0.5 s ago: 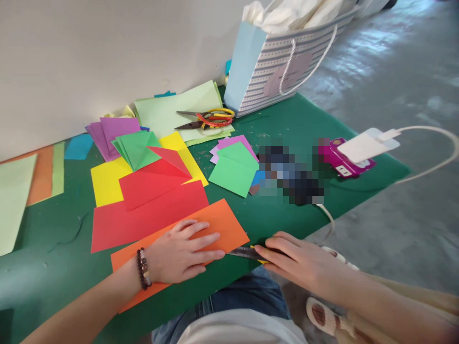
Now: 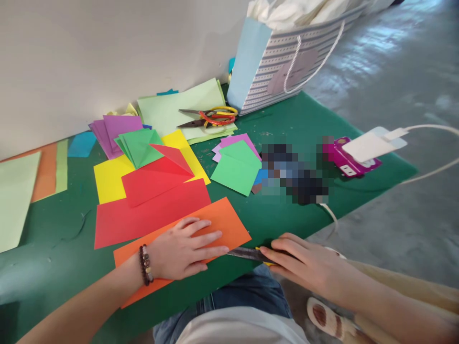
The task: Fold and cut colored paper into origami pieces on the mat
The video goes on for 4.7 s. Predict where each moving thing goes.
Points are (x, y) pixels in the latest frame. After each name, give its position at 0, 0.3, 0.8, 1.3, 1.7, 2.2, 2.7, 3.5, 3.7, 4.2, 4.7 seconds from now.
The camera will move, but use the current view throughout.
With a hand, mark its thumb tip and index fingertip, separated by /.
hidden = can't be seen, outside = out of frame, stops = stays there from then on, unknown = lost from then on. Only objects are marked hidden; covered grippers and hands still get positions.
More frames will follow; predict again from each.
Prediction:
orange paper sheet: (185, 249) (185, 250) (185, 249) (200, 250) (198, 250) (199, 250) (199, 250) (198, 250) (197, 251) (197, 251) (201, 247)
yellow and black utility knife: (264, 255) (261, 256) (261, 257) (277, 254) (272, 254) (269, 253) (270, 256) (269, 257) (264, 258) (264, 264) (260, 262)
left hand: (208, 266)/(227, 251) (208, 264)/(224, 250) (208, 265)/(224, 250) (219, 261)/(232, 246) (209, 265)/(226, 259) (209, 264)/(227, 260) (208, 264)/(227, 261) (207, 263)/(227, 261) (207, 262)/(228, 260) (207, 262)/(228, 260) (213, 262)/(226, 247)
right hand: (272, 263)/(262, 249) (267, 263)/(257, 250) (271, 264)/(260, 253) (288, 260)/(274, 249) (280, 260)/(268, 248) (275, 259)/(264, 247) (280, 261)/(267, 250) (276, 265)/(265, 251) (270, 266)/(258, 251) (275, 271)/(259, 257) (268, 268)/(254, 255)

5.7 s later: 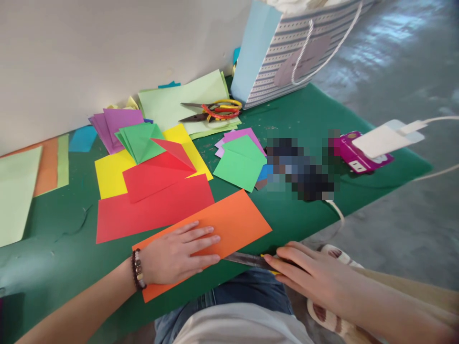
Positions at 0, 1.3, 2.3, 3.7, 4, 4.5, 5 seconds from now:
orange paper sheet: (204, 243) (205, 242) (217, 239) (223, 235) stops
left hand: (202, 267)/(219, 260) (207, 269)/(216, 253) (205, 274)/(221, 261) (210, 273)/(226, 257) (210, 271)/(225, 256) (211, 274)/(227, 256) (211, 274)/(223, 253)
right hand: (280, 271)/(263, 257) (274, 272)/(256, 257) (275, 266)/(259, 252) (272, 262)/(260, 252) (275, 264)/(259, 252) (275, 271)/(259, 258) (272, 274)/(252, 261)

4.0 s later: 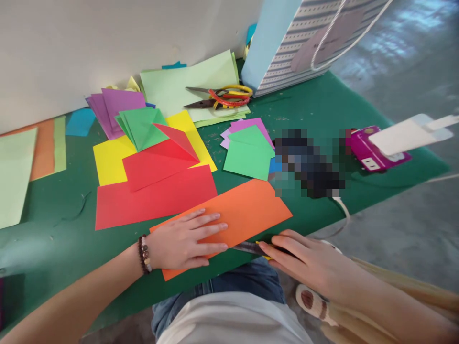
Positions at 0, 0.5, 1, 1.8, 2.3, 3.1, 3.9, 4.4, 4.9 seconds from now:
orange paper sheet: (222, 227) (222, 228) (223, 227) (235, 221) stops
yellow and black utility knife: (267, 250) (264, 256) (259, 259) (273, 252) (269, 252) (261, 254) (259, 259) (252, 259) (251, 262)
left hand: (209, 262)/(225, 248) (209, 264)/(227, 247) (210, 265)/(222, 245) (206, 267)/(218, 250) (204, 274)/(218, 249) stops
right hand: (274, 257)/(258, 245) (273, 264)/(259, 251) (270, 267)/(251, 253) (283, 258)/(268, 246) (280, 259)/(264, 247) (269, 258)/(255, 248) (270, 267)/(254, 253) (266, 267)/(245, 253) (261, 270)/(246, 256)

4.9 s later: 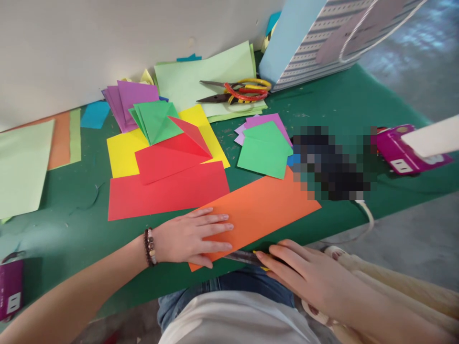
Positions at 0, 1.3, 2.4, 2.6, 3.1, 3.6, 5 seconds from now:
yellow and black utility knife: (263, 261) (256, 271) (252, 273) (250, 274) (248, 275) (243, 275) (230, 290)
left hand: (215, 270)/(230, 248) (204, 281)/(227, 256) (199, 284)/(217, 256) (199, 282)/(218, 256) (199, 262)/(219, 258) (199, 281)/(218, 256) (201, 271)/(219, 258)
right hand: (274, 269)/(258, 254) (281, 278)/(255, 264) (274, 279)/(251, 268) (271, 280)/(247, 267) (261, 282)/(244, 269) (264, 284)/(241, 270) (257, 293)/(230, 281)

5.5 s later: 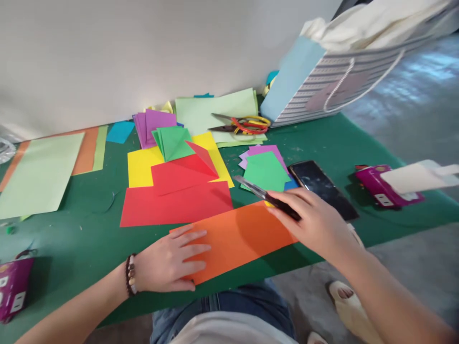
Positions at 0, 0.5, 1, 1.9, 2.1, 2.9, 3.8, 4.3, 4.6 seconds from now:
orange paper sheet: (235, 240) (227, 236) (217, 235) (221, 267) (199, 248) (188, 215) (154, 200) stops
yellow and black utility knife: (273, 201) (270, 184) stops
red paper with folded point: (184, 171) (184, 171) (184, 171) (184, 171) (184, 171) (182, 166) (247, 216) (217, 191) (218, 229)
left hand: (198, 290)/(204, 270) (193, 274)/(198, 233) (186, 276)/(198, 238) (165, 302)/(190, 282) unknown
right hand: (274, 210)/(268, 197) (302, 228)/(295, 216) (272, 268)/(265, 249) (321, 323)/(281, 298) (288, 274)/(260, 263) (238, 228)/(228, 222) (308, 250)/(299, 247) (319, 232)/(293, 222) (307, 196)/(318, 173)

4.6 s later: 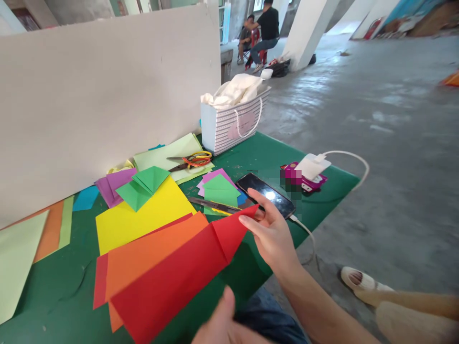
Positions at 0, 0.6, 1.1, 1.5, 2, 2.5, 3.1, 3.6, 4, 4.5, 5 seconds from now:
yellow and black utility knife: (218, 206) (218, 206) (218, 206) (218, 206) (218, 206) (218, 206) (218, 206) (218, 206) (213, 212) (232, 209) (257, 283)
red paper with folded point: (183, 272) (196, 262) (201, 261) (186, 271) (185, 272) (180, 272) (186, 285) (188, 270) (180, 278) (175, 281) (193, 322)
left hand: (239, 293)/(253, 293) (214, 230)/(210, 239) (206, 234)/(202, 244) (197, 244)/(188, 253) (193, 246)/(189, 255) (190, 248)/(189, 257) (182, 230)/(195, 228) (190, 234)/(190, 214) (181, 238)/(184, 236) (172, 233)/(167, 223) (187, 288)/(183, 257)
right hand: (241, 216)/(248, 193) (231, 214)/(230, 207) (237, 227)/(243, 220) (216, 242)/(199, 236) (230, 226)/(216, 218) (225, 226)/(222, 213) (214, 246)/(199, 234) (213, 242)/(207, 224) (215, 214)/(211, 206) (229, 217)/(227, 203) (270, 285)/(242, 285)

